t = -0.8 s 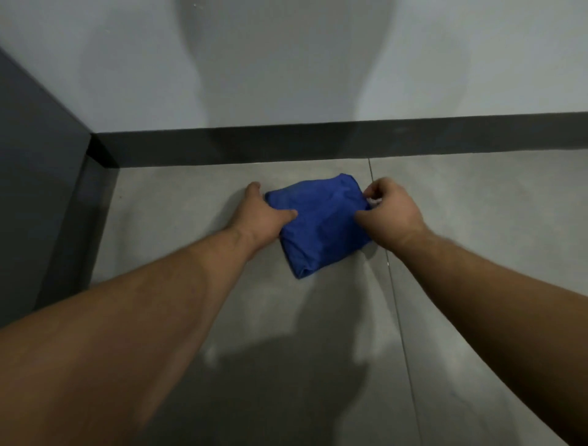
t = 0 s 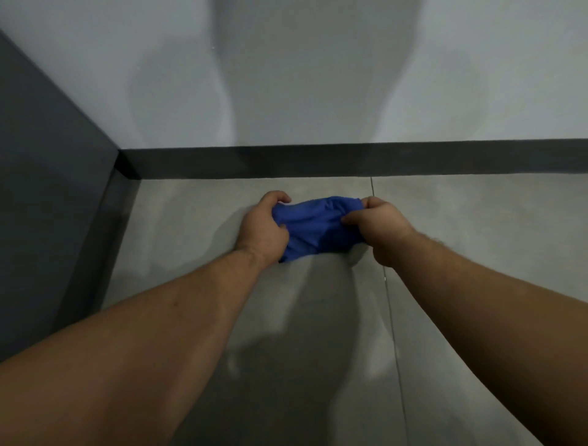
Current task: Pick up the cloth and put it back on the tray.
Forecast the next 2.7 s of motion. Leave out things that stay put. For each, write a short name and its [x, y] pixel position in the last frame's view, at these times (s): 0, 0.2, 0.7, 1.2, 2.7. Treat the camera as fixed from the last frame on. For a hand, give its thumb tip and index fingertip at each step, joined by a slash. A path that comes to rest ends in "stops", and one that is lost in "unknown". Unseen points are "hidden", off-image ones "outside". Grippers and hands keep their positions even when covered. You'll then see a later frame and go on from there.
blue cloth: [318, 226] [314, 186] hidden hidden hidden
left hand: [275, 228]/[290, 205] [261, 192]/[272, 165] unknown
right hand: [341, 220]/[349, 213] [343, 193]/[359, 158] unknown

